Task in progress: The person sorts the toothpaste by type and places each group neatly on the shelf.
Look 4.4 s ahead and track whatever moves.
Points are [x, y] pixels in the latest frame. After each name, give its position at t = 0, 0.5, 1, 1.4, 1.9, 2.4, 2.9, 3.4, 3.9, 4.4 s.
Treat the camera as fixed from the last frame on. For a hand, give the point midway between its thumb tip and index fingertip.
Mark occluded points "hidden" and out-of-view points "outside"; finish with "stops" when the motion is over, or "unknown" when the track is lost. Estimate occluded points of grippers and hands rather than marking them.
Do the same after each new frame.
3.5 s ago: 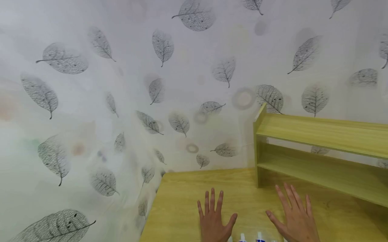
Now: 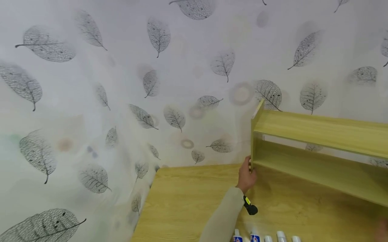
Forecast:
wooden two-tier shelf: [327, 153] [322, 154] [314, 157] [302, 158] [290, 158] [279, 159] [272, 160] [267, 162] [264, 163] [264, 163]
left hand: [255, 162] [251, 165] [242, 171] [233, 176] [222, 182] [213, 187] [209, 191] [206, 194] stops

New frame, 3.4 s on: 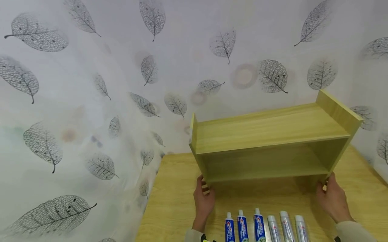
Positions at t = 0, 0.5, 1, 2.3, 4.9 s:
white and green toothpaste tube: [302, 231] [302, 231] [302, 231] [302, 231] [309, 225]
right hand: [323, 180] [321, 181] [320, 181] [317, 198] [311, 239]

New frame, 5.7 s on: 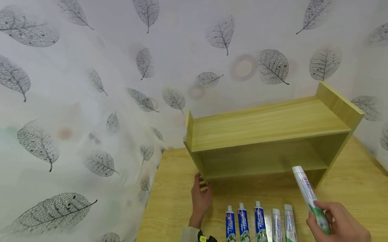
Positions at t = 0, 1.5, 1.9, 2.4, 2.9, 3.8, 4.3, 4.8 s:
white and green toothpaste tube: [311, 200] [326, 125] [317, 105] [306, 102] [304, 106] [305, 110] stops
right hand: [313, 209] [330, 135] [321, 112] [309, 108] [305, 111] [310, 115] [323, 141] [306, 170]

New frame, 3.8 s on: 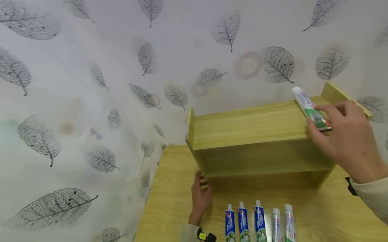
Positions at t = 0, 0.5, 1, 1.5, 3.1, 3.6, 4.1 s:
right hand: [315, 116] [329, 143] [309, 171] [280, 194] [274, 232] unknown

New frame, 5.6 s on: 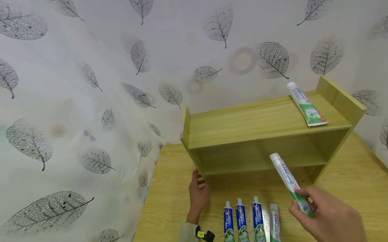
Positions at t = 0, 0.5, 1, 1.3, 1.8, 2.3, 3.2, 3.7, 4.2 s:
white and green toothpaste tube: [292, 185] [289, 172] [284, 154] [279, 134] [271, 115] [265, 110] [265, 114] stops
right hand: [295, 200] [293, 189] [288, 169] [283, 149] [275, 128] [264, 117] [263, 120] [272, 135] [268, 170]

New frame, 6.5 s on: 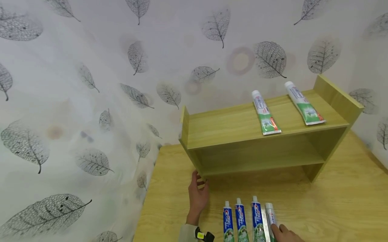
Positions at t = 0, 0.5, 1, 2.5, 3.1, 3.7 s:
white and green toothpaste tube: hidden hidden [269, 220] [263, 192] [259, 176] [239, 150]

